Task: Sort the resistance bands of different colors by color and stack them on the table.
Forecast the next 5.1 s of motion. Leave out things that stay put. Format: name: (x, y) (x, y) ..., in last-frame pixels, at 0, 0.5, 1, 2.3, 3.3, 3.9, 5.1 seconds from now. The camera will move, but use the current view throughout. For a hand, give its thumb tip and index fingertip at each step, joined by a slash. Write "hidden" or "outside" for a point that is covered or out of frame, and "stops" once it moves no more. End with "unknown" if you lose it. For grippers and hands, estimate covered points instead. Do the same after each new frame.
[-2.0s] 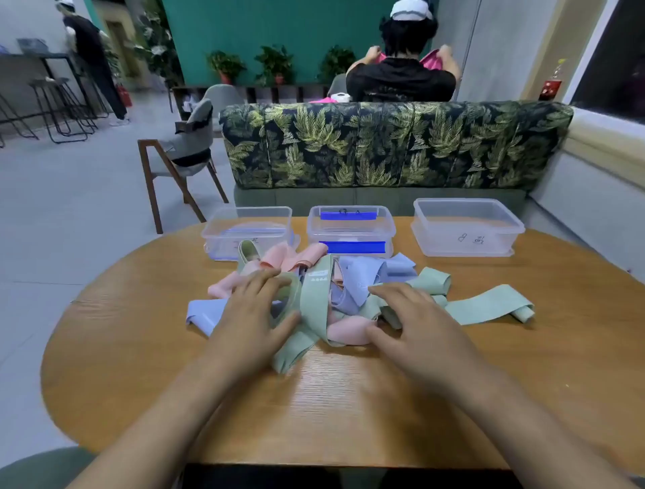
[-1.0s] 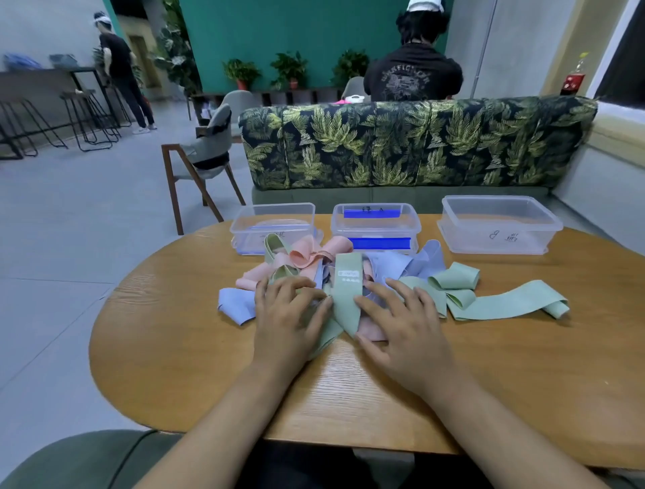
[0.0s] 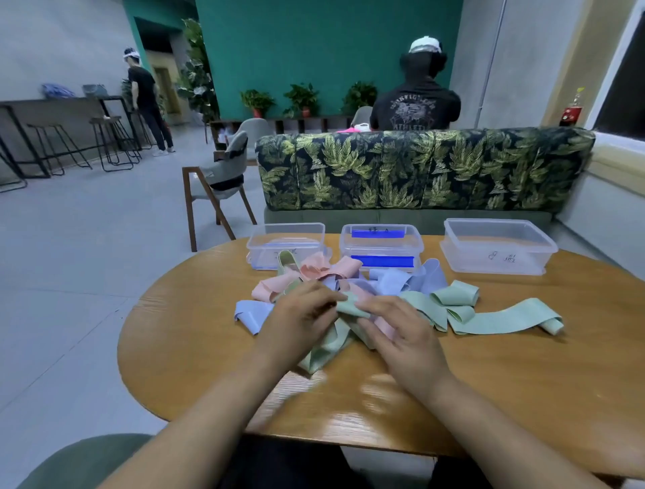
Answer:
green resistance band: (350, 308) (340, 278) (325, 295) (186, 232) (199, 291) stops
green resistance band: (288, 263) hidden hidden hidden (273, 269) (300, 239) (314, 303)
bunch of green resistance bands: (476, 311) (476, 311) (476, 311) (476, 311) (476, 311) (476, 311) (462, 305)
left hand: (336, 307)/(344, 298) (323, 253)/(322, 222) (337, 236)/(320, 222) (173, 260)/(176, 257) (264, 280)/(278, 259) (284, 238)/(286, 237) (315, 283)/(324, 272)
right hand: (364, 319)/(360, 304) (362, 246)/(359, 235) (348, 271)/(351, 254) (207, 227)/(199, 218) (339, 288)/(328, 285) (462, 334)/(466, 311) (472, 298)/(455, 292)

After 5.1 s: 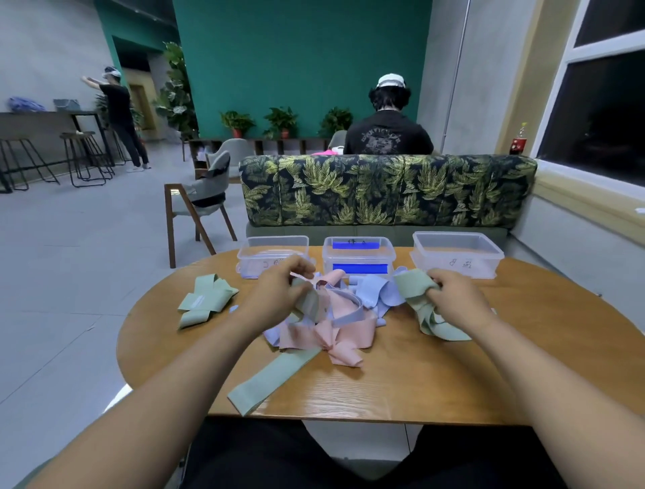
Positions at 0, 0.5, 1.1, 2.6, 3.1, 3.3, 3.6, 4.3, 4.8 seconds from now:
green resistance band: (305, 298) (251, 299) (213, 218) hidden hidden hidden hidden hidden hidden
bunch of green resistance bands: (428, 305) (375, 251) (246, 201) (189, 303) stops
green resistance band: (274, 376) (274, 376) (274, 376) (274, 376) (274, 376) (302, 346) (314, 342) (307, 340) (256, 241)
bunch of pink resistance bands: (333, 338) (333, 338) (333, 338) (333, 338) (343, 330) (390, 324) (410, 322) (427, 327) (427, 327)
left hand: (305, 284)/(313, 274) (278, 254)/(297, 250) (202, 188)/(204, 184) (238, 342)/(237, 338) (286, 364)/(278, 347) (286, 362)/(282, 350) (303, 343)/(301, 338) (344, 295)/(332, 298) (255, 199)/(249, 202)
right hand: (434, 295)/(420, 290) (383, 223)/(379, 223) (254, 178)/(252, 175) (271, 324)/(257, 314) (367, 343)/(349, 343) (421, 326)/(397, 326) (429, 332)/(414, 333) (399, 342)/(387, 335) (321, 347)/(317, 342)

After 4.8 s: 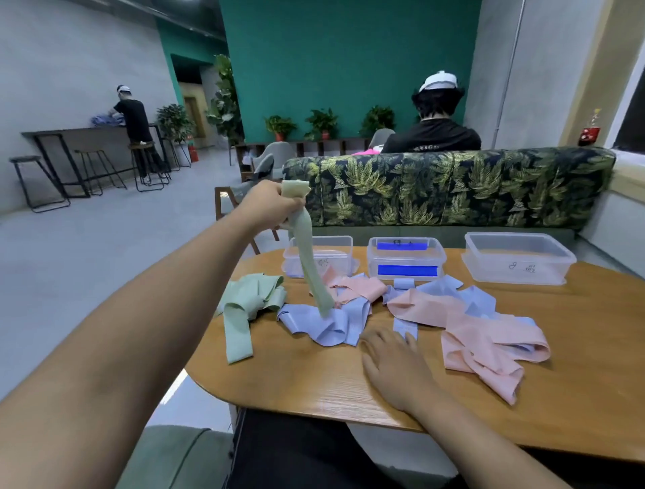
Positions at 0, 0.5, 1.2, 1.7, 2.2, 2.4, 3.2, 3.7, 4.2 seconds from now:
bunch of green resistance bands: (247, 300) (247, 300) (248, 307) (241, 308) (251, 300) (258, 304) (235, 307) stops
green resistance band: (304, 242) (249, 263) hidden hidden hidden hidden hidden hidden hidden
bunch of blue resistance bands: (324, 323) (324, 323) (324, 323) (324, 323) (324, 323) (324, 323) (324, 323) (365, 307) (392, 305)
left hand: (304, 200)/(298, 203) (249, 247)/(240, 257) (215, 277)/(208, 290) (284, 322)/(282, 305) (233, 262)/(236, 249) (248, 295)/(242, 282) (321, 310)/(313, 295) (352, 311)/(356, 296) (375, 265)/(382, 277)
right hand: (368, 351)/(363, 346) (372, 353)/(367, 347) (372, 352)/(366, 349) (373, 352)/(365, 348) (373, 352)/(364, 347) (373, 352)/(364, 347) (376, 350)/(370, 346) (411, 341)/(397, 334) (416, 287)/(408, 272)

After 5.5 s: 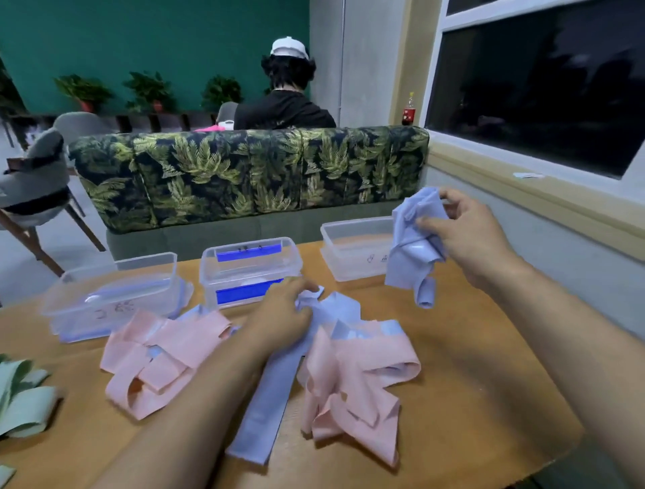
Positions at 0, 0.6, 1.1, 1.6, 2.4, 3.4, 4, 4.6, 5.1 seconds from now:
bunch of blue resistance bands: (415, 244) (457, 232) (442, 265) (448, 265) (458, 269) (458, 269) (458, 269) (445, 292) (441, 280)
blue resistance band: (287, 358) (315, 323) (312, 293) (306, 281) (319, 271) (473, 219) (479, 196) (445, 268) (441, 278)
blue resistance band: (358, 331) (358, 331) (358, 331) (358, 331) (358, 331) (364, 317) (443, 203) (424, 296) (405, 303)
left hand: (305, 308)/(317, 291) (325, 307)/(325, 304) (321, 269)/(321, 272) (318, 248)/(316, 252) (319, 227)/(320, 224) (350, 289)/(351, 294) (429, 165)/(426, 167) (417, 275)/(416, 277) (393, 273)/(387, 279)
right hand: (421, 225)/(416, 209) (464, 211)/(468, 191) (450, 257)/(454, 238) (465, 261)/(460, 247) (319, 256)/(322, 218) (478, 199)/(480, 178) (478, 187)/(485, 170) (442, 281)/(446, 238) (456, 263)/(456, 245)

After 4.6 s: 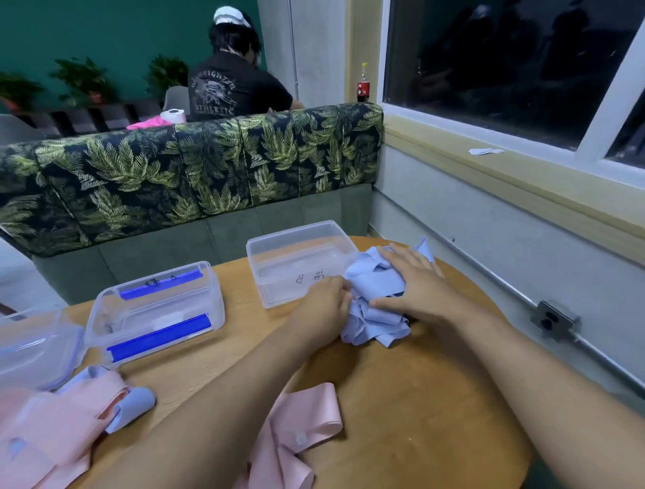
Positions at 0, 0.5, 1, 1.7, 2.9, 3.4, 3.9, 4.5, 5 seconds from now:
bunch of pink resistance bands: (292, 434) (292, 434) (292, 434) (292, 434) (292, 434) (292, 434) (268, 432) (354, 430) (428, 391)
bunch of pink resistance bands: (55, 429) (55, 429) (55, 429) (55, 429) (55, 429) (55, 429) (83, 433) (307, 376) (411, 371)
bunch of blue resistance bands: (388, 302) (378, 294) stops
blue resistance band: (375, 287) (369, 301) hidden hidden hidden hidden hidden hidden hidden
blue resistance band: (358, 318) (332, 333) (316, 339) stops
blue resistance band: (123, 401) (123, 401) (123, 401) (97, 399) (366, 296) hidden hidden hidden hidden
left hand: (347, 297)/(348, 297) (315, 301)/(308, 308) (214, 372)/(216, 373) (39, 425)/(51, 420) (284, 326)/(295, 311) (158, 381)/(161, 366) (98, 453)/(91, 439) (297, 390)/(294, 366) (401, 380)/(408, 356)
right hand: (373, 302)/(379, 248) (385, 283)/(387, 258) (299, 353)/(291, 327) (50, 467)/(53, 396) (406, 312)/(374, 299) (273, 377)/(257, 369) outside/(195, 461) (349, 383)/(344, 378) (438, 357)/(414, 339)

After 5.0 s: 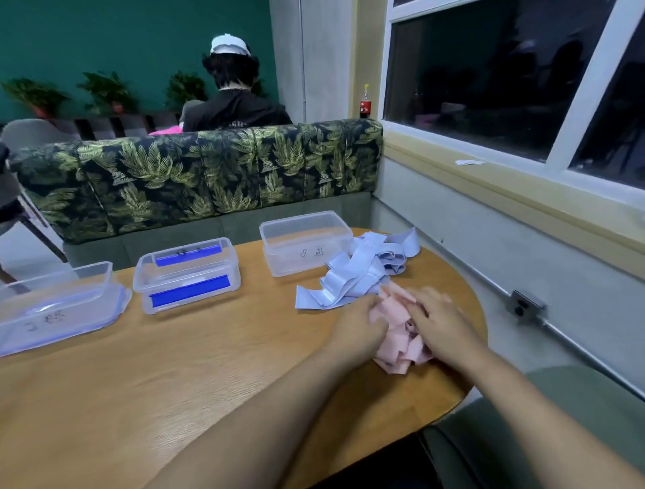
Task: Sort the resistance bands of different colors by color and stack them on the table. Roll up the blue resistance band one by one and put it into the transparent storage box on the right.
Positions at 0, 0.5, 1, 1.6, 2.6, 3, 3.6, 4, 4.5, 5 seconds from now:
bunch of pink resistance bands: (403, 335) (405, 328) (389, 333) (402, 328) stops
bunch of pink resistance bands: (391, 321) (392, 324) (381, 330) (397, 325) stops
blue resistance band: (317, 297) (317, 297) (312, 292) (264, 317) (177, 371) (171, 358) (167, 365) (190, 357) (183, 394) (182, 399)
left hand: (381, 319)/(387, 305) (365, 304)/(368, 298) (323, 304)/(327, 293) (205, 300)/(202, 316) (115, 354)/(114, 328) (104, 352)/(102, 335) (120, 385)/(126, 386) (126, 382)/(134, 374) (160, 381)/(165, 365) (167, 393)/(173, 365)
right hand: (410, 303)/(392, 291) (406, 304)/(415, 267) (386, 303)/(389, 284) (312, 312)/(305, 306) (249, 353)/(230, 344) (260, 321)/(249, 325) (208, 379)/(209, 325) (246, 340)/(246, 344) (228, 409)/(219, 416) (222, 442)/(212, 443)

